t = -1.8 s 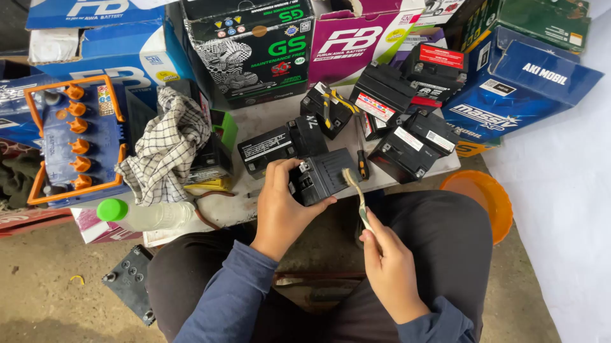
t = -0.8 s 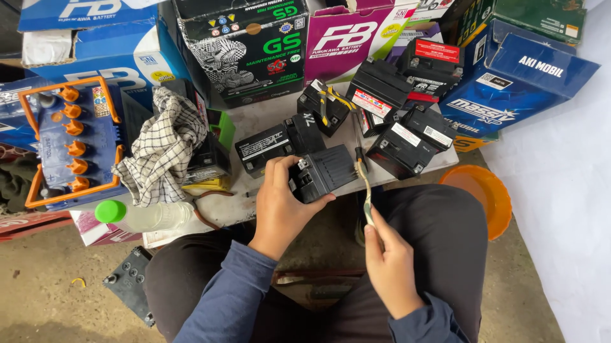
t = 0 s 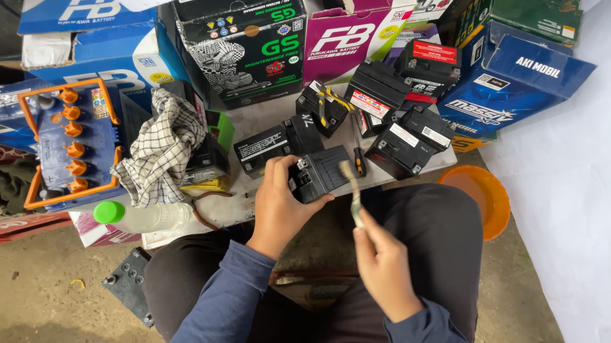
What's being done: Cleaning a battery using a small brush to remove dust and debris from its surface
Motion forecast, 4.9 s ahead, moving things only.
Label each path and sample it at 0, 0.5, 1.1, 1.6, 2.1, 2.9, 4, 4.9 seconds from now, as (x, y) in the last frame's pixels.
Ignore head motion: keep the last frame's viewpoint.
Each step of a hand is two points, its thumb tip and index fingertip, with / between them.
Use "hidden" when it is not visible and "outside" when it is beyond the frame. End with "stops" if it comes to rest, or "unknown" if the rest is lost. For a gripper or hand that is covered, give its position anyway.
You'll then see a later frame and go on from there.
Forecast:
toothbrush: (356, 195) (355, 197) (358, 192) (370, 189) (351, 201) (347, 194) (328, 173) (361, 197)
right hand: (359, 233)/(359, 211) (360, 232)/(358, 209) (359, 222)/(362, 197) (369, 224)/(373, 201) (354, 231)/(356, 208) (352, 224)/(352, 202) (346, 205)/(334, 175) (366, 226)/(365, 201)

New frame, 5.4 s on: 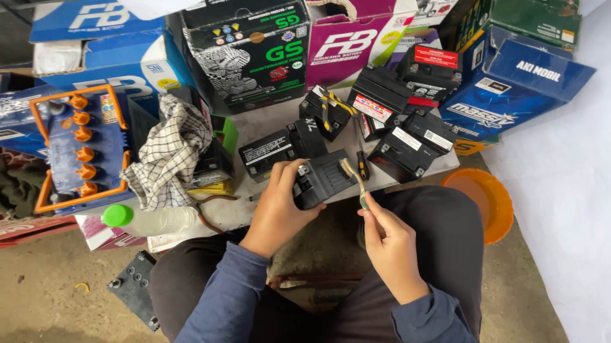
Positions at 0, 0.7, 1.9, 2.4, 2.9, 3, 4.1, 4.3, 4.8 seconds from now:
toothbrush: (362, 190) (357, 199) (345, 193) (336, 186) (311, 198) (320, 194) (317, 206) (345, 188) (357, 196)
left hand: (321, 208)/(307, 162) (323, 209)/(297, 144) (312, 217)/(292, 165) stops
right hand: (367, 217)/(366, 194) (368, 224)/(363, 203) (358, 220)/(350, 195) (346, 217)/(339, 188) (330, 222)/(316, 199) (336, 216)/(326, 194) (336, 234)/(322, 209) (357, 212)/(348, 188) (368, 223)/(362, 197)

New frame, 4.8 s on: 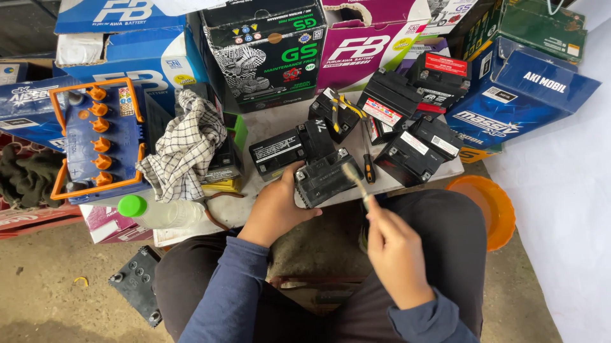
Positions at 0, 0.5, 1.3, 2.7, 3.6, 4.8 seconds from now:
small black battery: (327, 177) (327, 176) (328, 177) (321, 168) (321, 166) (317, 159)
toothbrush: (365, 194) (347, 206) (352, 209) (361, 180) (351, 199) (343, 197)
left hand: (319, 214)/(301, 162) (318, 214)/(301, 163) (317, 211)/(302, 163) (326, 190)/(299, 150) (320, 184)/(296, 149) (313, 166)/(286, 151)
right hand: (375, 221)/(370, 196) (361, 233)/(352, 209) (361, 235)/(356, 213) (364, 199)/(364, 182) (353, 216)/(355, 200) (343, 213)/(342, 201)

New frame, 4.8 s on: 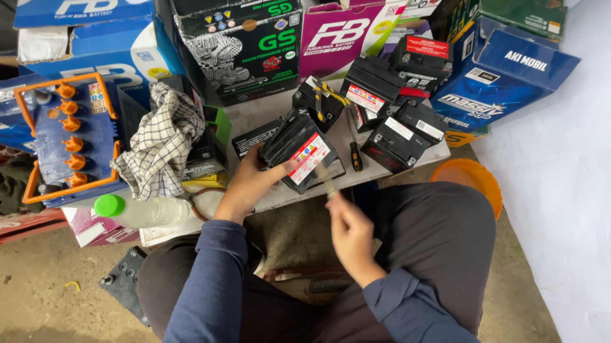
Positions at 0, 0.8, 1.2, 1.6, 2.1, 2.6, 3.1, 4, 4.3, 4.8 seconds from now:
small black battery: (303, 152) (303, 153) (301, 153) (299, 154) (302, 152) (301, 152) (302, 151) (302, 155) (322, 170) (327, 172)
toothbrush: (331, 190) (318, 199) (330, 188) (343, 178) (310, 203) (332, 187) (329, 190) (356, 173) (363, 144) (354, 125)
left hand: (298, 160)/(272, 145) (298, 163)/(276, 150) (297, 162)/(273, 150) (297, 163)/(274, 151) (297, 164)/(272, 149) (300, 162)/(272, 147) (299, 160)/(272, 147) (303, 169)/(272, 148) (331, 198)/(298, 163) (323, 214)/(301, 170)
right hand: (332, 206)/(331, 193) (324, 212)/(320, 199) (333, 203)/(331, 191) (344, 197)/(345, 181) (317, 218)/(312, 204) (334, 204)/(334, 190) (333, 207)/(331, 194) (354, 197)/(356, 181) (359, 168)/(366, 150) (352, 147)/(358, 129)

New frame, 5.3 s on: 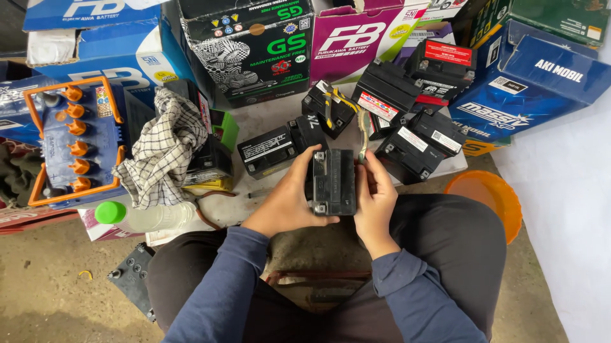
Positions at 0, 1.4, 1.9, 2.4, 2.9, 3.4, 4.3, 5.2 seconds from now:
toothbrush: (365, 143) (359, 199) (361, 226) (361, 231) (363, 203) (364, 202) (379, 240) (372, 202)
left hand: (337, 223)/(321, 142) (325, 160)/(310, 138) (327, 163)/(311, 141) (329, 161)/(312, 139) (328, 160)/(312, 140) (339, 160)/(310, 140) (331, 162)/(315, 140) (332, 159)/(311, 139)
right hand: (361, 168)/(367, 152) (365, 217)/(364, 200) (366, 242)/(364, 226) (366, 250)/(365, 232) (371, 223)/(370, 206) (371, 218)/(369, 199) (389, 259)/(385, 240) (384, 215)/(374, 198)

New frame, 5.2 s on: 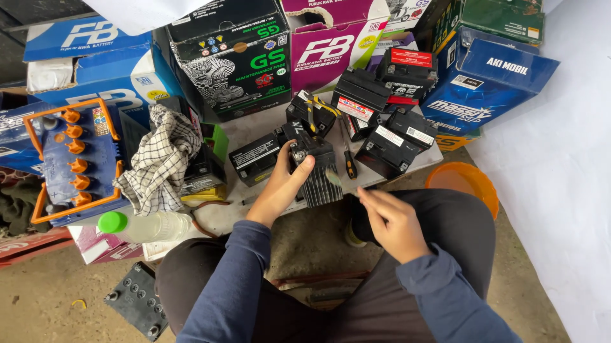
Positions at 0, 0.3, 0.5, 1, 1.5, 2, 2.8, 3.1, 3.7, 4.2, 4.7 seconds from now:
toothbrush: (354, 192) (363, 217) (355, 194) (363, 207) (362, 227) (362, 227) (355, 223) (345, 215) (345, 217) (338, 208) (343, 204)
left hand: (313, 154)/(294, 141) (312, 160)/(297, 142) (318, 158)/(296, 142) (320, 162)/(298, 140) (315, 165)/(302, 140) (320, 167)/(299, 140) (320, 166)/(300, 139) (320, 165)/(300, 140) (319, 167)/(300, 139) (320, 167)/(300, 140) (315, 164)/(301, 140)
right hand: (366, 204)/(355, 188) (375, 230)/(368, 213) (367, 204)/(356, 188) (375, 217)/(365, 204) (380, 236)/(367, 223) (381, 230)/(365, 221) (374, 231)/(358, 217) (360, 220)/(346, 210) (363, 220)/(348, 208) (356, 215)/(342, 202) (358, 213)/(347, 198)

